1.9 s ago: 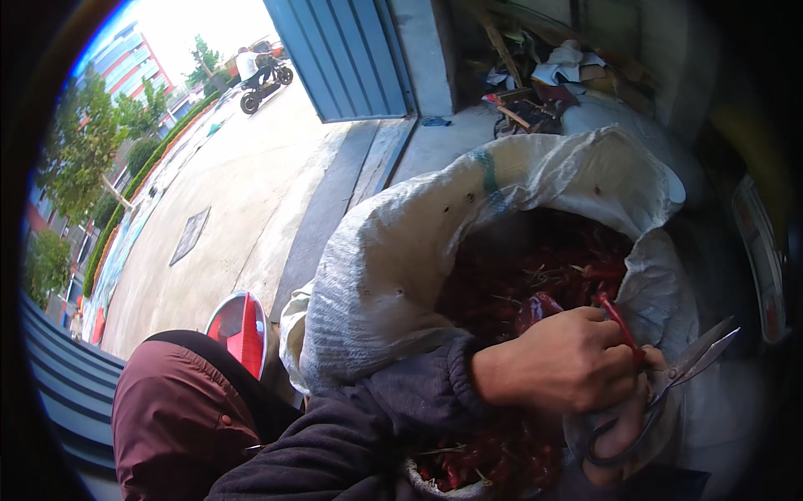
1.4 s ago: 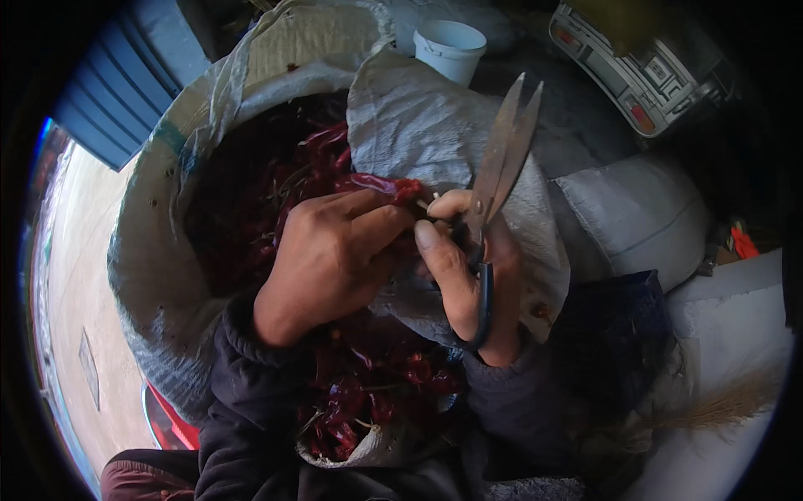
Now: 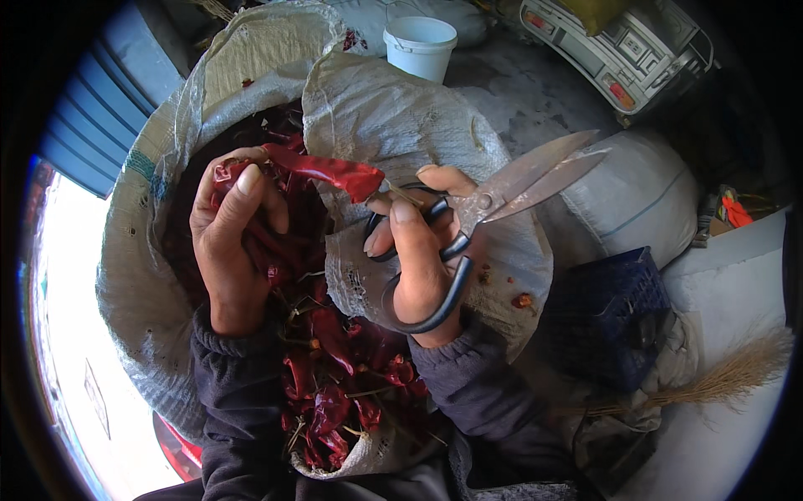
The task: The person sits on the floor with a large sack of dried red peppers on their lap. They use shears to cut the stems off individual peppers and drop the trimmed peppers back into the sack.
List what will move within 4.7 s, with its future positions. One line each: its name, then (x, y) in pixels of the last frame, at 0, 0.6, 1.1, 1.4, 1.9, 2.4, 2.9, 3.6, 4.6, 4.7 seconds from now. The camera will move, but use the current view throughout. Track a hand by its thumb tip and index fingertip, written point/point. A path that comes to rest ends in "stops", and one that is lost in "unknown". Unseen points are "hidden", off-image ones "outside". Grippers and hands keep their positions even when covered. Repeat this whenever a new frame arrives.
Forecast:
black-handled metal shears: (481, 204) (434, 189) (451, 183) (428, 234) (398, 258) (360, 270) (539, 166) (367, 285) (378, 285) (379, 288)
bunch of dried red peppers: (270, 182) (310, 212) (316, 214) (256, 189) (266, 190) (262, 194) (258, 199) (267, 218) (296, 220) (298, 216)
left hand: (260, 175)/(276, 160) (319, 221)/(323, 181) (333, 228)/(334, 189) (285, 192)/(285, 169) (295, 201)/(284, 179) (290, 215)/(288, 184) (269, 198)/(271, 179) (303, 220)/(291, 184) (314, 222)/(320, 208) (319, 219)/(325, 209)
right hand: (400, 212)/(419, 169) (372, 219)/(381, 179) (393, 204)/(395, 176) (361, 329)/(389, 222) (350, 327)/(411, 255) (348, 332)/(343, 304) (604, 192)/(481, 141) (314, 344)/(382, 288) (362, 376)/(372, 274) (365, 380)/(374, 273)

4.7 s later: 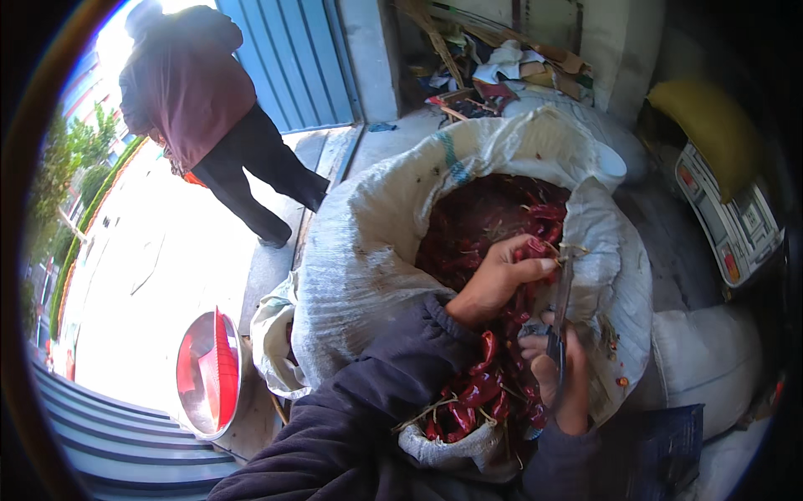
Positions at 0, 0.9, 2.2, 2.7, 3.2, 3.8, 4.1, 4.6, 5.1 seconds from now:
black-handled metal shears: (560, 319) (558, 317) (553, 325) (567, 330) (573, 288) (551, 302) (548, 299) (542, 293) (544, 289)
bunch of dried red peppers: (534, 252) (536, 256) (502, 12) (490, 190) (493, 212) (494, 220) (506, 212) (491, 225) (499, 233)
left hand: (549, 260)/(551, 257) (549, 268)/(552, 264) outside (510, 199)/(512, 188) (511, 221)/(513, 214) (510, 222)/(514, 217) (508, 216)/(514, 211) (499, 223)/(507, 214) (506, 237)/(514, 227)
right hand: (535, 365)/(546, 316) (539, 364)/(548, 319) (541, 361)/(541, 323) (556, 393)/(554, 323) (517, 336)/(567, 283) (504, 342)/(548, 285) (502, 331)/(548, 280) (507, 331)/(558, 286) (510, 324)/(559, 284)

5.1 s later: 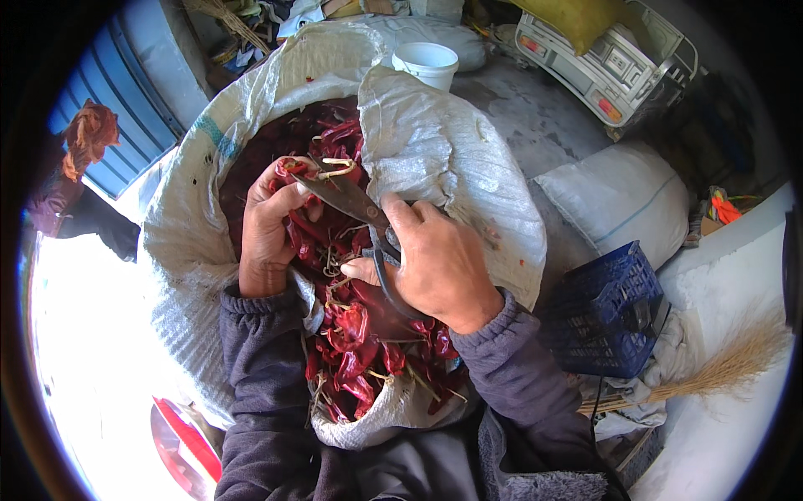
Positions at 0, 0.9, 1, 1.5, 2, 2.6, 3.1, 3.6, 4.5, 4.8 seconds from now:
black-handled metal shears: (373, 213) (372, 219) (379, 214) (395, 223) (430, 215) (378, 207) (377, 215) (387, 209) (371, 198) (372, 196)
bunch of dried red peppers: (296, 182) (314, 189) (327, 190) (365, 177) (361, 184) (306, 189) (309, 192) (321, 196) (321, 199) (322, 192)
left hand: (304, 182)/(311, 167) (317, 191)/(323, 180) (328, 196)/(334, 183) (354, 195)/(356, 184) (352, 193)/(357, 177) (312, 188)/(321, 172) (315, 187)/(322, 174) (336, 199)/(338, 186) (338, 206)/(345, 191) (340, 204)/(345, 191)
right hand: (353, 270)/(390, 199) (357, 281)/(396, 217) (357, 287)/(397, 210) (373, 264)/(405, 209) (389, 253)/(413, 208) (363, 286)/(402, 181) (356, 275)/(397, 200) (358, 266)/(397, 214) (379, 237)/(392, 168) (378, 226)/(393, 168)

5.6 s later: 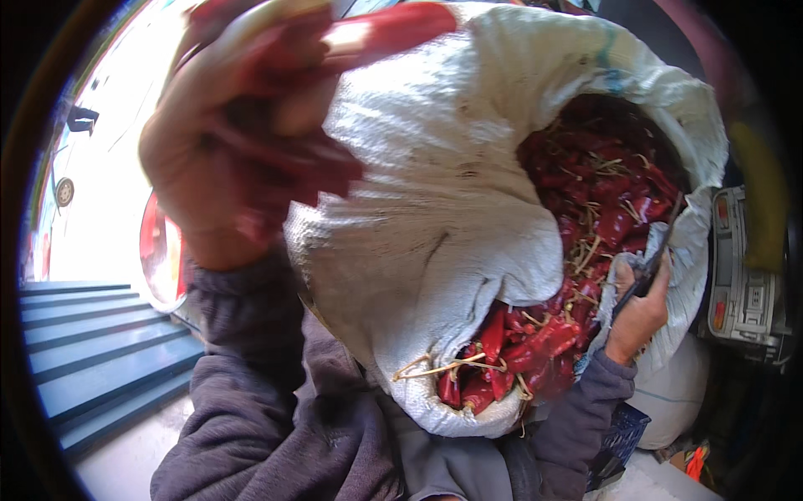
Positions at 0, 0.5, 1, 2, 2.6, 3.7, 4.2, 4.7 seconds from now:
black-handled metal shears: (659, 250) (669, 264) (674, 281) hidden hidden hidden hidden (654, 240)
bunch of dried red peppers: (286, 119) (289, 209) (289, 209) hidden hidden hidden hidden hidden
small white woven sack: (264, 189) (264, 189) (286, 199) (289, 220) (295, 181) (307, 198) (290, 194) hidden
left hand: (233, 51)/(284, 11) (238, 171)/(240, 175) (299, 251)/(302, 266) (278, 318)/(278, 317) (339, 173)/(333, 170) (297, 156)/(290, 155) (312, 211)/(309, 201) (325, 47)/(339, 7)
right hand: (618, 262)/(662, 251) (637, 262)/(671, 254) (658, 275)/(687, 271) (664, 270)/(692, 263) (668, 289)/(697, 282) (674, 300)/(704, 293) (652, 276)/(684, 268) (620, 254)/(670, 245)

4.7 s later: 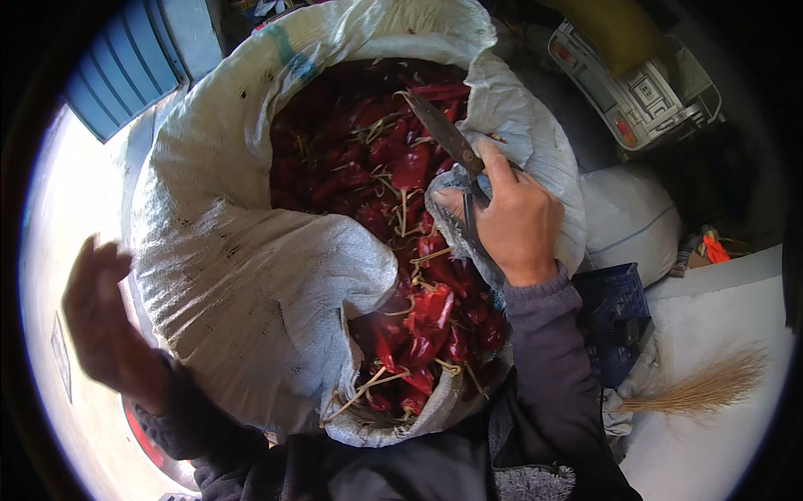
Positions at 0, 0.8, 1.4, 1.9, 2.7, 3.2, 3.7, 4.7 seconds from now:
black-handled metal shears: (468, 157) (429, 171) (440, 157) (483, 202) (460, 201) (440, 203) (425, 197) (431, 207)
small handful of dried red peppers: hidden hidden (295, 138) (362, 142) (354, 150) (341, 159) (345, 175) (343, 175)
left hand: (116, 274)/(104, 239) (271, 165)/(280, 123) (309, 160)/(308, 114) (385, 151)/(380, 113) (371, 147)/(373, 113) (329, 132)/(359, 125) (336, 151)/(363, 146) (332, 156)/(356, 152)
right hand: (446, 197)/(487, 146) (402, 205)/(417, 185) (422, 204)/(427, 185) (442, 255)/(474, 183) (430, 254)/(463, 185) (419, 259)/(454, 184) (410, 243)/(443, 182) (420, 257)/(452, 188)

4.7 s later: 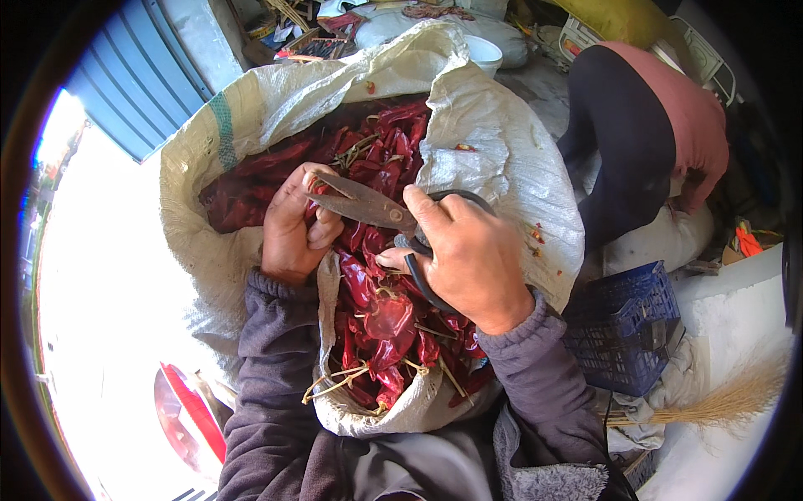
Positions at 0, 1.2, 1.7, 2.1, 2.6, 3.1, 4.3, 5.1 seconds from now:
black-handled metal shears: (395, 214) (395, 218) (394, 233) (519, 149) (454, 189) (432, 181) (429, 209) (475, 203)
small handful of dried red peppers: (316, 194) (323, 195) (328, 201) (312, 214) (323, 203) (335, 191) (342, 186) (406, 162)
left hand: (303, 179)/(327, 172) (312, 179)/(332, 181) (314, 180)/(332, 186) (308, 195)/(327, 199) (252, 173)/(252, 150) (329, 179)/(336, 177) (367, 187)/(379, 168) (422, 163)/(431, 159)
right hand: (390, 261)/(414, 194) (392, 271)/(417, 196) (388, 272)/(387, 232) (573, 162)/(469, 132) (460, 171)/(408, 170) (389, 208)/(407, 184) (395, 282)/(442, 184) (438, 262)/(494, 186)

